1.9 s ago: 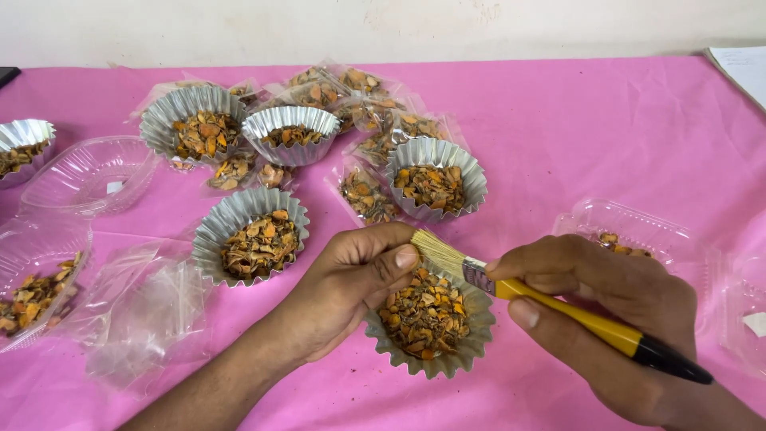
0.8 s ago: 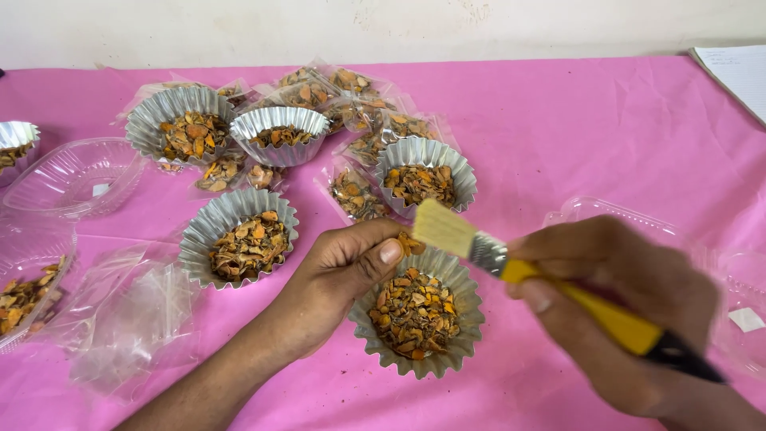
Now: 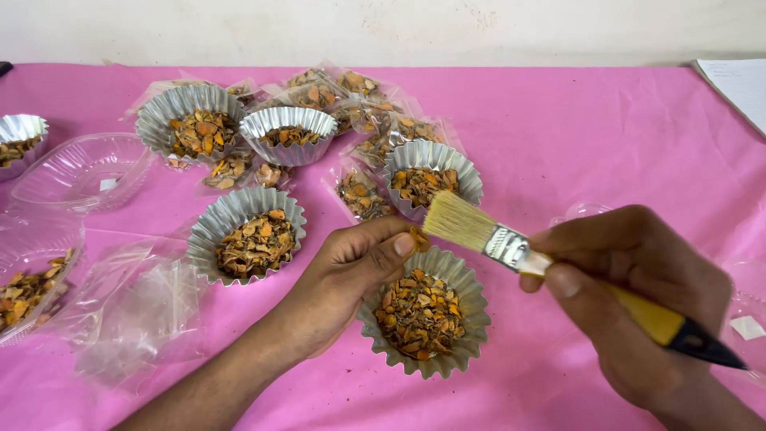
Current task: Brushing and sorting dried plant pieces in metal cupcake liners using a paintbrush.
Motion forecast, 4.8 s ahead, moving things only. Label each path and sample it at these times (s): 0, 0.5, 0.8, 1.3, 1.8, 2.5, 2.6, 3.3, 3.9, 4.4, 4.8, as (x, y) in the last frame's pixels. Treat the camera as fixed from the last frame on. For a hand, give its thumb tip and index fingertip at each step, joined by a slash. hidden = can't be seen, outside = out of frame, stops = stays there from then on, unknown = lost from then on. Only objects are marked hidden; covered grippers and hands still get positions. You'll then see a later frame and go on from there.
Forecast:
yellow-handled paintbrush: (580, 277) (480, 248) (492, 246) (488, 249) (591, 302) (542, 242) (499, 249) (638, 224) (535, 273) (482, 265) (491, 257)
dried orange plant slice: (418, 239) (434, 253) (436, 259) (436, 256) (420, 246) (437, 258) (449, 267) hidden hidden hidden hidden
left hand: (407, 241)/(443, 232) (421, 253)/(439, 263) (415, 253)/(444, 256) (428, 260)/(416, 298) (408, 243)/(402, 282) (425, 253)/(423, 288) (442, 265)/(420, 297) (369, 280)/(388, 304) (449, 272)/(439, 282) (433, 266)/(440, 256) (440, 258)/(440, 248)
right hand: (557, 269)/(550, 243) (433, 277)/(440, 249) (454, 259)/(443, 251) (449, 255)/(442, 248) (550, 294)/(554, 262) (510, 233)/(485, 216) (460, 260)/(457, 262) (625, 234)/(615, 247) (523, 270)/(483, 257) (444, 299)/(437, 247) (446, 273)/(450, 244)

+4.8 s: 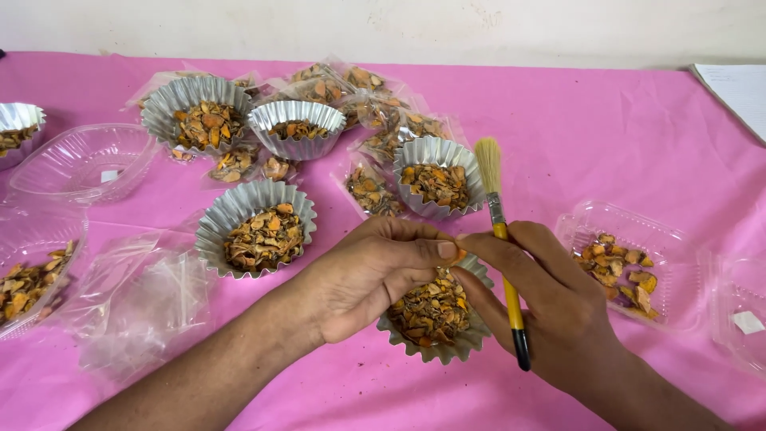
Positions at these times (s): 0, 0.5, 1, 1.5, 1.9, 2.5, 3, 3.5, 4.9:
yellow-handled paintbrush: (505, 255) (498, 249) (513, 251) (526, 253) (548, 239) (574, 293) (565, 284) (617, 280) (574, 243)
dried orange plant slice: (460, 253) (458, 246) (462, 246) (471, 269) (466, 248) (441, 209) (436, 216) (445, 216) (447, 233)
left hand: (453, 255)/(453, 246) (455, 247)/(462, 242) (454, 244)/(461, 241) (460, 261)/(493, 266) (455, 243)/(472, 251) (431, 208)/(450, 215) (435, 209)/(464, 224) (439, 216)/(414, 235) (446, 237)/(454, 226)
right hand: (459, 271)/(465, 241) (445, 279)/(462, 229) (461, 272)/(475, 233) (485, 263)/(478, 260) (511, 232)/(491, 225) (526, 285)/(516, 264) (523, 268)/(509, 262) (589, 255)/(585, 226) (564, 226)/(548, 212)

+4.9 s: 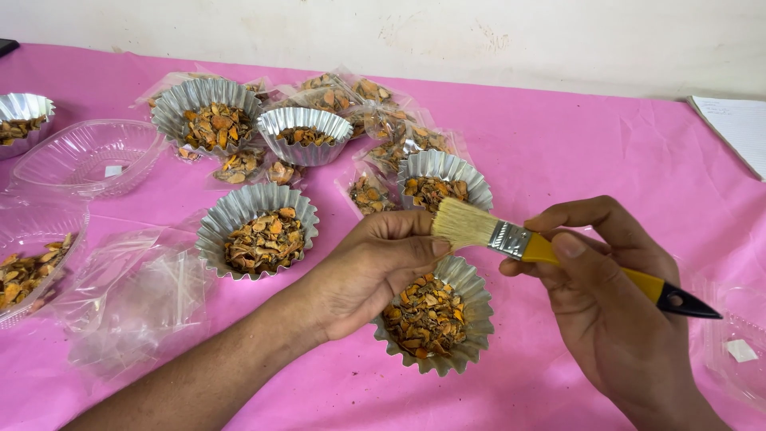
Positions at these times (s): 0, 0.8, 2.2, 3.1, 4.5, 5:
yellow-handled paintbrush: (572, 260) (521, 259) (596, 285) (657, 248) (508, 294) (506, 301)
dried orange plant slice: (448, 244) (462, 260) (446, 229) hidden hidden hidden
left hand: (446, 248)/(455, 238) (457, 270)/(453, 274) (430, 218)/(457, 239) (442, 317)/(426, 332) (400, 320)/(426, 331) (397, 335)/(381, 330)
right hand: (563, 242)/(547, 228) (474, 260)/(470, 255) (571, 254)/(554, 240) (610, 257)/(618, 259) (471, 291)/(464, 289) (472, 299)/(464, 295)

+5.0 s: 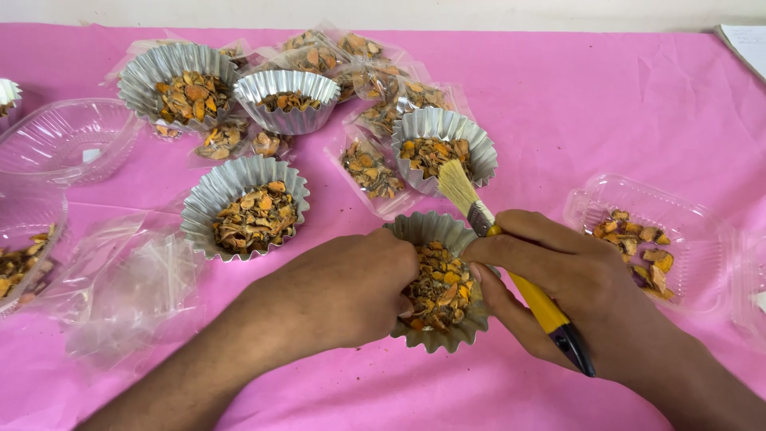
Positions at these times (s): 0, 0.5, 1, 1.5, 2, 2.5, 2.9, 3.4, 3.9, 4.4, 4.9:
yellow-handled paintbrush: (517, 268) (528, 267) (529, 269) (536, 267) (647, 247) (571, 296) (642, 258) (609, 278) (587, 211) (551, 243) (607, 316)
dried orange plant slice: hidden hidden (458, 267) (471, 268) (458, 212) (448, 179) (450, 195) (449, 191) (463, 205) (478, 244) (453, 194)
left hand: (400, 309)/(384, 305) (412, 273)/(400, 294) (433, 272)/(424, 288) (463, 260)/(476, 283) (446, 211)/(464, 227) (441, 188)/(446, 212) (433, 198)/(458, 202) (442, 198)/(449, 232) (467, 220)/(448, 241) (470, 247)/(499, 239) (445, 192)/(407, 229)
right hand: (479, 268)/(469, 264) (488, 265)/(478, 259) (466, 272)/(462, 281) (484, 271)/(485, 275) (618, 211)/(658, 149) (526, 273)/(523, 258) (628, 233)/(596, 190) (565, 252)/(560, 235) (540, 188)/(517, 186) (484, 234)/(482, 239) (524, 274)/(515, 265)

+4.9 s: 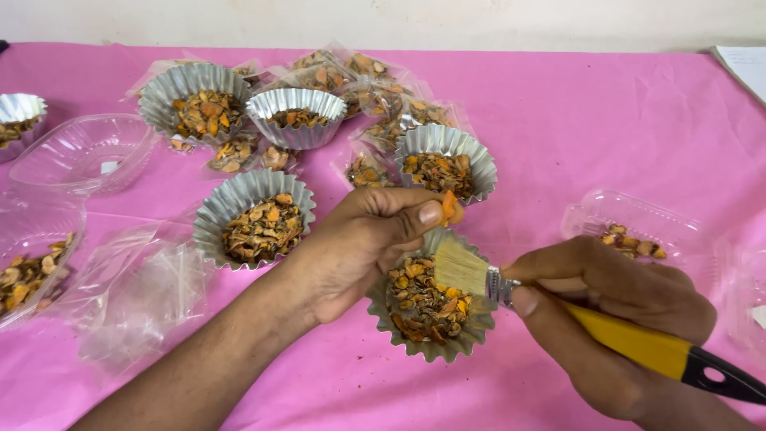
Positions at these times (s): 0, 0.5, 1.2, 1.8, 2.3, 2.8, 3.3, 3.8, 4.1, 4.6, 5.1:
yellow-handled paintbrush: (595, 326) (572, 310) (584, 290) (573, 248) (607, 219) (550, 250) (522, 262) (521, 264) (561, 264) (558, 280) (588, 259)
dried orange plant slice: (450, 208) (440, 213) (445, 226) (486, 258) hidden hidden hidden hidden hidden hidden hidden
dried orange plant slice: hidden hidden hidden hidden hidden hidden hidden (461, 248) (454, 239) (438, 217) (440, 219)
left hand: (442, 207)/(406, 241) (437, 217)/(460, 222) (442, 224)/(468, 217) (472, 257)/(474, 284) (370, 278)/(410, 278) (430, 254)/(432, 266) (464, 251)/(469, 256) (453, 242)/(465, 242) (449, 239)/(449, 235) (437, 208)/(436, 226) (440, 208)/(405, 239)
right hand: (517, 285)/(508, 277) (508, 275)/(504, 259) (535, 257)/(519, 237) (499, 252)/(500, 244) (564, 216)/(556, 218) (505, 243)/(497, 247) (460, 267)/(474, 245) (464, 262)/(476, 245) (513, 241)/(506, 218) (526, 253)/(525, 220) (545, 222)/(531, 223)

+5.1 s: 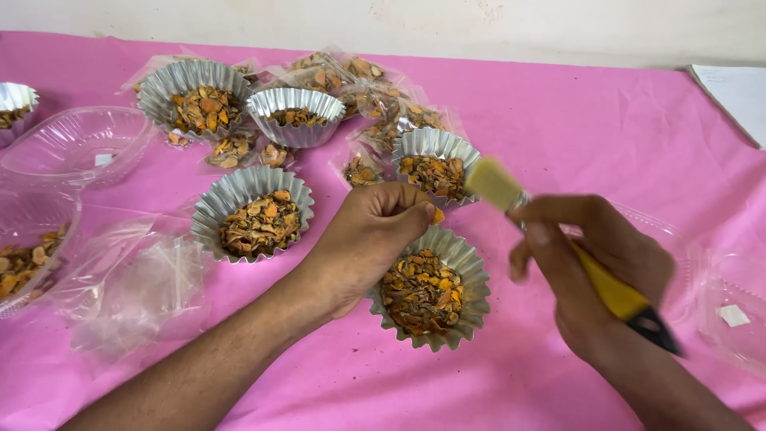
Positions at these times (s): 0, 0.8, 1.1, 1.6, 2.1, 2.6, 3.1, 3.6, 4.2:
yellow-handled paintbrush: (574, 254) (517, 268) (504, 269) (579, 289) (530, 256) (536, 269) (671, 233) (666, 228) (578, 153)
clear plastic clamshell box with dried pieces: (685, 275) (685, 275) (685, 275) (685, 275) (685, 275) (685, 275) (685, 275) (654, 282) (592, 239)
dried orange plant slice: (437, 215) (462, 240) (448, 246) (433, 216) (465, 249) (477, 251) hidden hidden hidden
left hand: (437, 206)/(404, 233) (451, 240)/(458, 236) (445, 235)/(446, 232) (433, 199)/(401, 230) (461, 236)/(433, 262) (477, 241)/(458, 267) (437, 235)/(434, 252) (416, 263)/(406, 283) (386, 267)/(382, 287)
right hand: (536, 219)/(523, 220) (478, 244)/(474, 237) (474, 249)/(460, 237) (543, 250)/(544, 232) (478, 236)/(478, 241) (485, 253)/(485, 248) (628, 237)/(614, 232) (619, 246)/(620, 211) (531, 169)/(516, 154)

